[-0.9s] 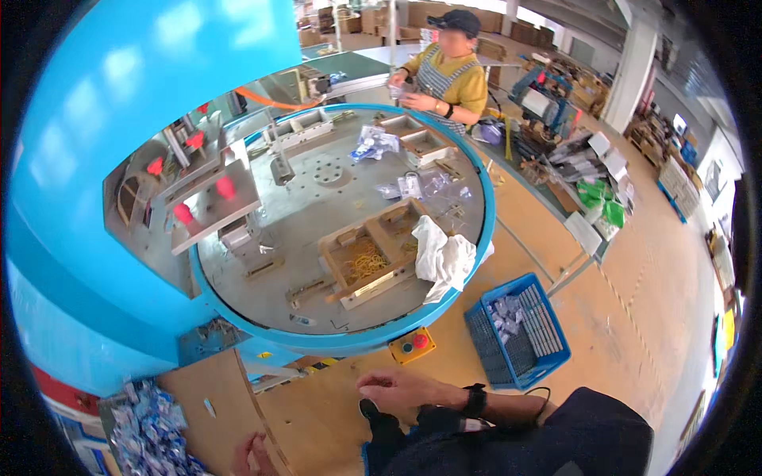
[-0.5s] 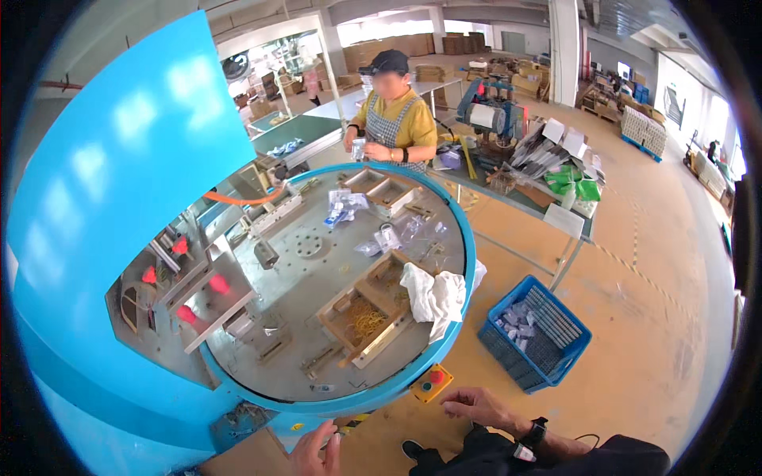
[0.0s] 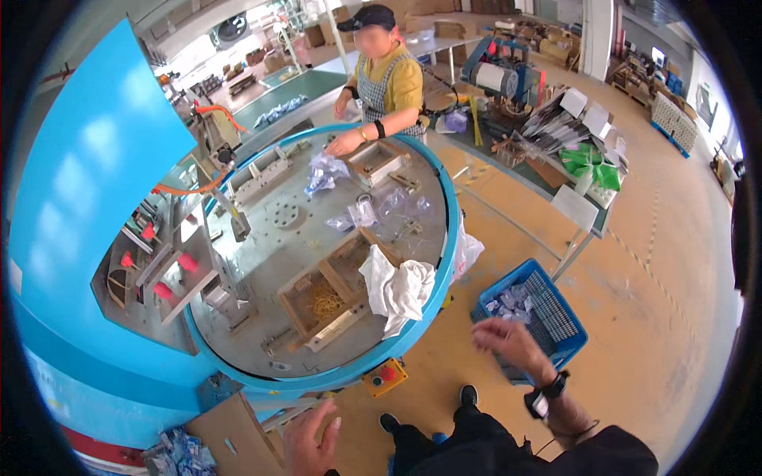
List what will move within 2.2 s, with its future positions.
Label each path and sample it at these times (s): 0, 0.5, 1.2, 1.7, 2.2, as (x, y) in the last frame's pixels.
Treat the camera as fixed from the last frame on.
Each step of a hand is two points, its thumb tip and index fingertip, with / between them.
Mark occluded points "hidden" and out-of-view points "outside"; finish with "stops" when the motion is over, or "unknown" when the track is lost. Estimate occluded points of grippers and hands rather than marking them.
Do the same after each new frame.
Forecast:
clear plastic blister pack: (339, 223) (339, 223) (339, 226) (330, 210) (367, 207)
left hand: (337, 424)/(331, 407) (303, 455)/(292, 414) (355, 424)/(333, 421) (374, 364)/(350, 369) (365, 231)/(351, 226)
right hand: (478, 335)/(473, 335) (443, 204)/(438, 209) (348, 231)/(342, 219) (332, 210)/(332, 209) (387, 216)/(376, 213)

